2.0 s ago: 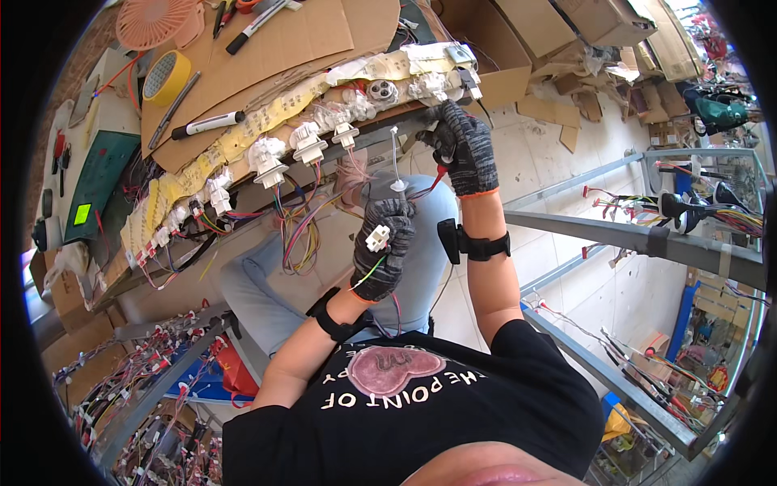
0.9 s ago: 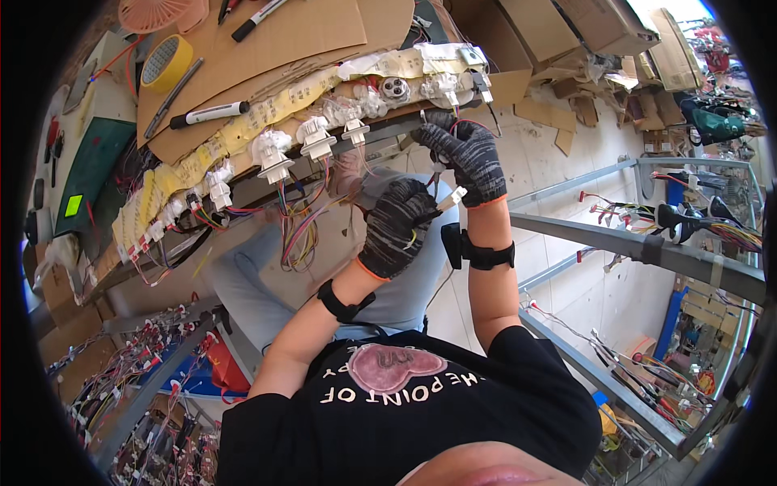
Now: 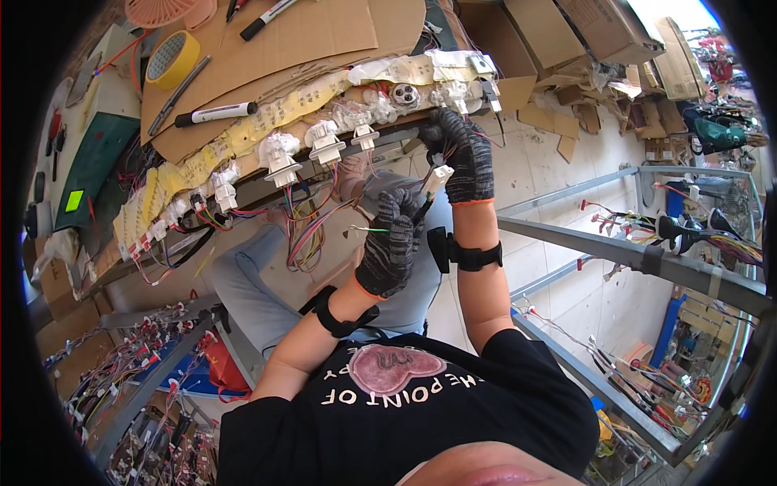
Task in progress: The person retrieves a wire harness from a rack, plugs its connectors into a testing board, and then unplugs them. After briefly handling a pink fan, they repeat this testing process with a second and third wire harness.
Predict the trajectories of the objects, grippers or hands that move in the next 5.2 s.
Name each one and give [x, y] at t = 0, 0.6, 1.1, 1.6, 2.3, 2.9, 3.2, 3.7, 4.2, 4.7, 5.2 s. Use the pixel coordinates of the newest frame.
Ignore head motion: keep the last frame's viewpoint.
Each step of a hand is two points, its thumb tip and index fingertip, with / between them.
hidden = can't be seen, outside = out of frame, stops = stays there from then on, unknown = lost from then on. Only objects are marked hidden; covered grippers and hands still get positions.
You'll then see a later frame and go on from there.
multicolored wire harness: [316, 224] [313, 226] [307, 230] [307, 226] [311, 220] [309, 228] [325, 229] [314, 231] [319, 227] [329, 210] [309, 232]
left hand: [407, 214]/[409, 198] [416, 198]/[433, 209] [412, 183]/[429, 170] [405, 151]/[426, 176] [421, 172]/[430, 160] [439, 195]/[440, 170] [349, 259]/[354, 250] [238, 238]/[227, 229] [230, 202]/[222, 208] [243, 254]/[235, 244] [184, 154]/[183, 113]
right hand: [443, 114]/[435, 115] [470, 134]/[466, 125] [407, 143]/[394, 143] [401, 130]/[385, 139] [421, 115]/[427, 86] [421, 109]/[417, 72] [418, 100]/[429, 58] [434, 89]/[429, 64] [439, 90]/[433, 66] [431, 113]/[440, 62] [403, 111]/[421, 63]

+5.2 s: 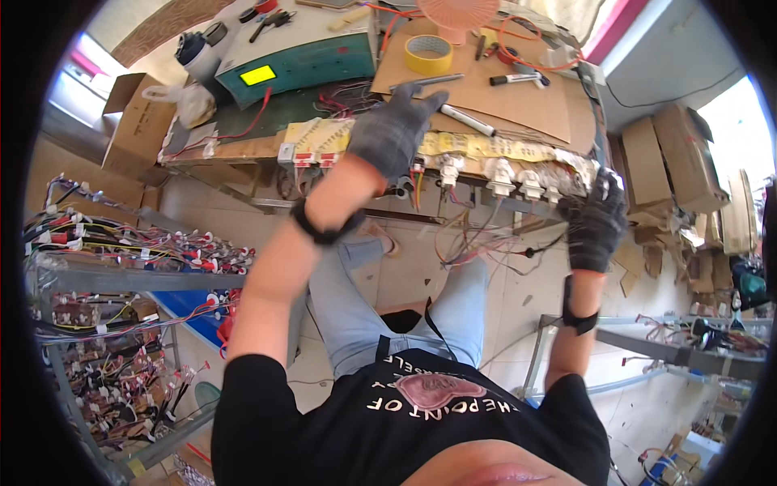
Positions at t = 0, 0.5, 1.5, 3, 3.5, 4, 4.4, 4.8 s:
multicolored wire harness: [476, 243] [456, 247] [490, 245] [475, 288] [482, 316] [449, 327] [465, 353] [425, 373]
white marker with black cap: [464, 119] [476, 157] [461, 101] stops
left hand: [419, 127]/[438, 101] [406, 222]/[401, 210] [411, 124]/[409, 109] [426, 316]/[421, 296] [400, 388]/[408, 370] [450, 258]/[447, 239] [483, 350]/[503, 309] [405, 377]/[406, 361]
right hand: [578, 192]/[602, 169] [440, 153]/[450, 164] [414, 212]/[419, 207] [604, 249]/[589, 217] [513, 349]/[505, 354] [593, 216]/[595, 212] [537, 340]/[568, 289] [430, 385]/[437, 376]

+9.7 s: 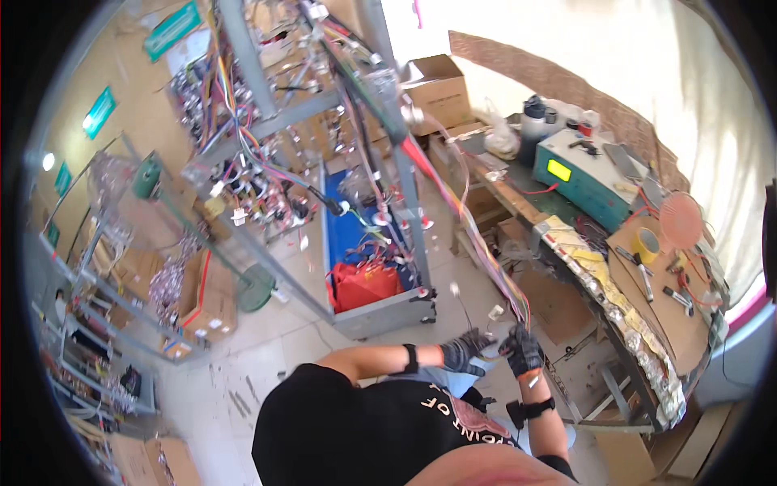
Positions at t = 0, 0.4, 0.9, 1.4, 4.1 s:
multicolored wire harness: [443, 188] [486, 189] [417, 214] [514, 147] [435, 153]
left hand: [480, 373]/[493, 340] [497, 366]/[501, 353] [303, 2]/[304, 3] outside outside
right hand: [521, 325]/[513, 329] [556, 318]/[548, 326] [536, 359]/[541, 360] [528, 344]/[528, 349] [545, 336]/[541, 337]

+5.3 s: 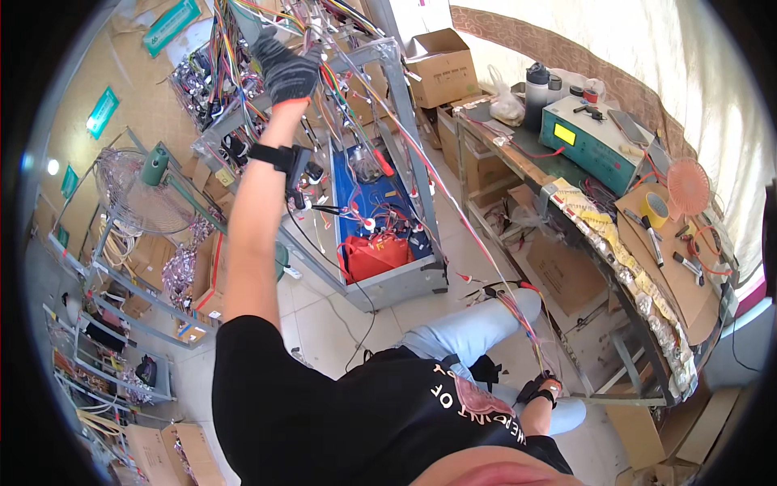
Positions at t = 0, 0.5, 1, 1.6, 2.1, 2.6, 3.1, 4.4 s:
multicolored wire harness: [419, 158] [420, 173] [402, 157] [406, 156] [450, 129] [386, 156] [372, 156] [426, 18]
left hand: [310, 35]/[275, 23] [368, 101]/[393, 97] [304, 57]/[285, 51] [349, 74]/[353, 63] [305, 39]/[307, 38] [268, 72]/[268, 59] [314, 92]/[315, 82] [285, 87]/[269, 66]

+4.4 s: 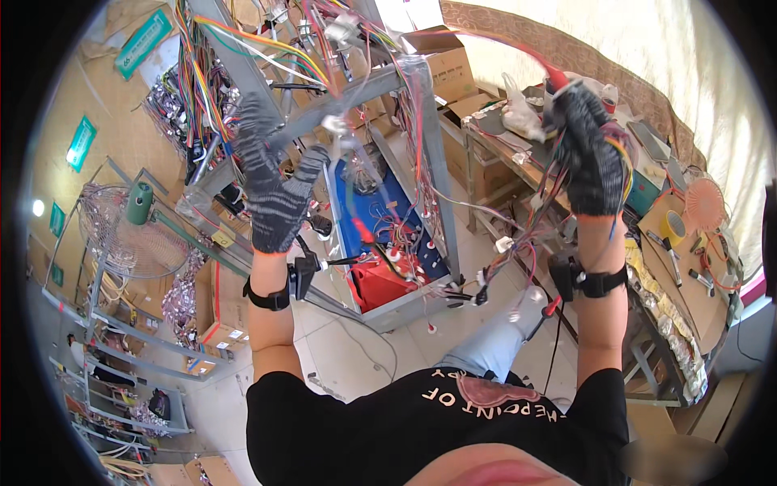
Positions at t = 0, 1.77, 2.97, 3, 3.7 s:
multicolored wire harness: [486, 43] [419, 185] [390, 110] [383, 100] [415, 130]
left hand: [293, 131]/[266, 103] [400, 184]/[424, 137] [277, 172]/[287, 151] [239, 162]/[249, 142] [291, 276]/[280, 270]
right hand: [556, 110]/[558, 91] [531, 196]/[517, 168] [466, 155]/[455, 155] [490, 133]/[477, 131] [524, 253]/[516, 247]

